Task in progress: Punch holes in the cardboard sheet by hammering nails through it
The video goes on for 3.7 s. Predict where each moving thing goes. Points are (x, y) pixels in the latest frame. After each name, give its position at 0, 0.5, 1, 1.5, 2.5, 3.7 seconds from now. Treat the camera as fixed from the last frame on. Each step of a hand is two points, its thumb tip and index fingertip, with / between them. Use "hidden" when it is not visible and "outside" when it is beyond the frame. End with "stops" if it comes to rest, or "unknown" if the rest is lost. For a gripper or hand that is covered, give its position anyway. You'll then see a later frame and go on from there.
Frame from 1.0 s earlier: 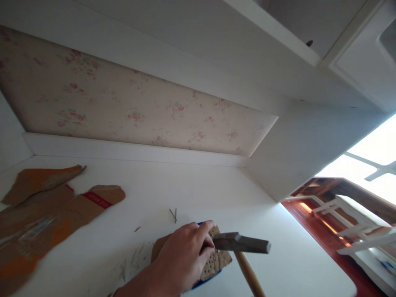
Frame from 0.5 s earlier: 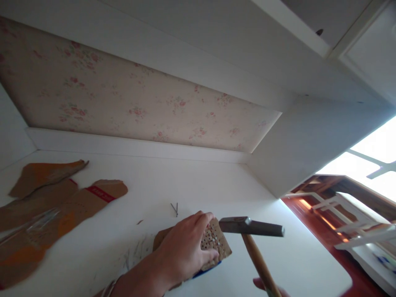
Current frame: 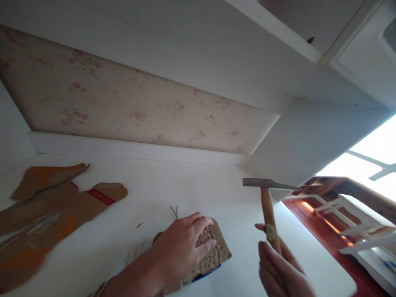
hammer with wooden handle: hidden (226, 208) (223, 210) (224, 211) (219, 216) (219, 218)
small steel nail: (173, 211) (173, 211) (177, 217) (181, 201) (208, 246) (209, 253)
left hand: (211, 240)/(214, 229) (170, 211)/(174, 214) (173, 214)/(177, 220) (181, 197)/(184, 199) (204, 246)/(200, 256) (206, 252)/(206, 258)

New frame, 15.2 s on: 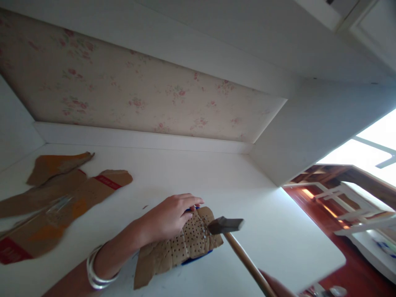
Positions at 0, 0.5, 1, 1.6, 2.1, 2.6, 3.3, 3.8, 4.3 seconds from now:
perforated cardboard sheet: (178, 246) (178, 246) (178, 246) (178, 246) hidden hidden (160, 182) (166, 169) (153, 177)
blue plastic basket: (191, 237) (191, 237) (191, 237) (191, 237) (191, 237) (193, 233) (168, 238) stops
left hand: (193, 213)/(207, 205) (193, 212)/(208, 207) (194, 206)/(202, 202) (158, 219)/(154, 219) unknown

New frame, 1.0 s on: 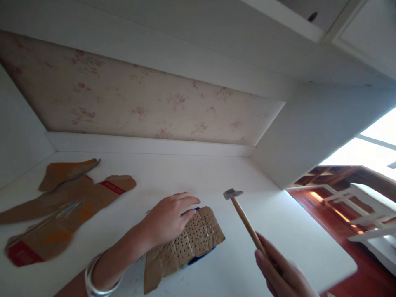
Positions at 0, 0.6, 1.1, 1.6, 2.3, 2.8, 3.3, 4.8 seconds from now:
hammer with wooden handle: hidden (229, 222) (227, 221) (224, 214) stops
perforated cardboard sheet: (182, 246) (182, 246) hidden hidden (162, 187) (168, 173) (156, 182) (155, 181)
blue plastic basket: (194, 237) (194, 237) (194, 237) (195, 237) (171, 242) stops
left hand: (195, 210)/(202, 206) (160, 223)/(157, 223) unknown

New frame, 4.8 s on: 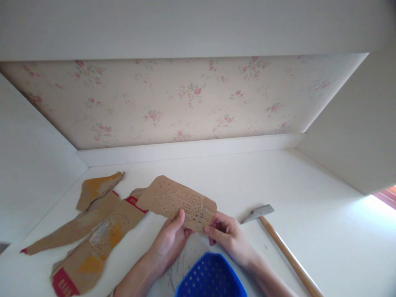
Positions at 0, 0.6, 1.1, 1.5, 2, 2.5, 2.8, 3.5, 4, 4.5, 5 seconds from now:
perforated cardboard sheet: (178, 203) (176, 206) (178, 206) (176, 206) (177, 203) (176, 202) (174, 204) (174, 210) (179, 221) (173, 215) (160, 204)
left hand: (187, 208)/(199, 204) (185, 208)/(200, 206) (188, 210)/(198, 207) (189, 209)/(197, 206) (191, 213)/(198, 210) (190, 213)/(194, 208) (190, 214)/(195, 210) (195, 218)/(196, 218) (197, 226)/(195, 219) (193, 217)/(195, 219) (180, 205)/(179, 200)
right hand: (203, 226)/(207, 233) (202, 228)/(206, 236) (202, 229)/(206, 238) (203, 225)/(205, 233) (204, 222)/(207, 231) (203, 224)/(206, 232) (203, 225)/(206, 233) (206, 221)/(208, 219) (204, 220)/(201, 219) (206, 219)/(205, 226) (209, 214)/(205, 218)

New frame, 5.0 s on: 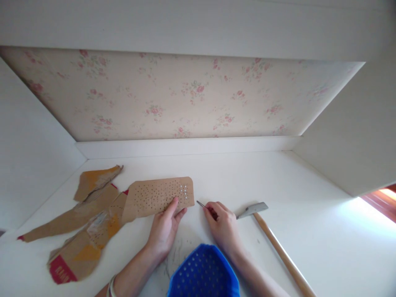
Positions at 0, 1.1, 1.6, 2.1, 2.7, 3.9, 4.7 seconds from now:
perforated cardboard sheet: (159, 197) (165, 196) (172, 195) stops
left hand: (179, 199)/(177, 194) (185, 201)/(190, 199) (191, 209)/(200, 205) (190, 207)/(200, 204) (191, 211)/(201, 207) (188, 206)/(199, 202) (189, 205)/(202, 204)
right hand: (206, 208)/(202, 212) (206, 207)/(203, 209) (204, 211)/(203, 225) (204, 215)/(203, 228) (203, 214)/(204, 227) (205, 215)/(205, 229) (204, 217)/(206, 230)

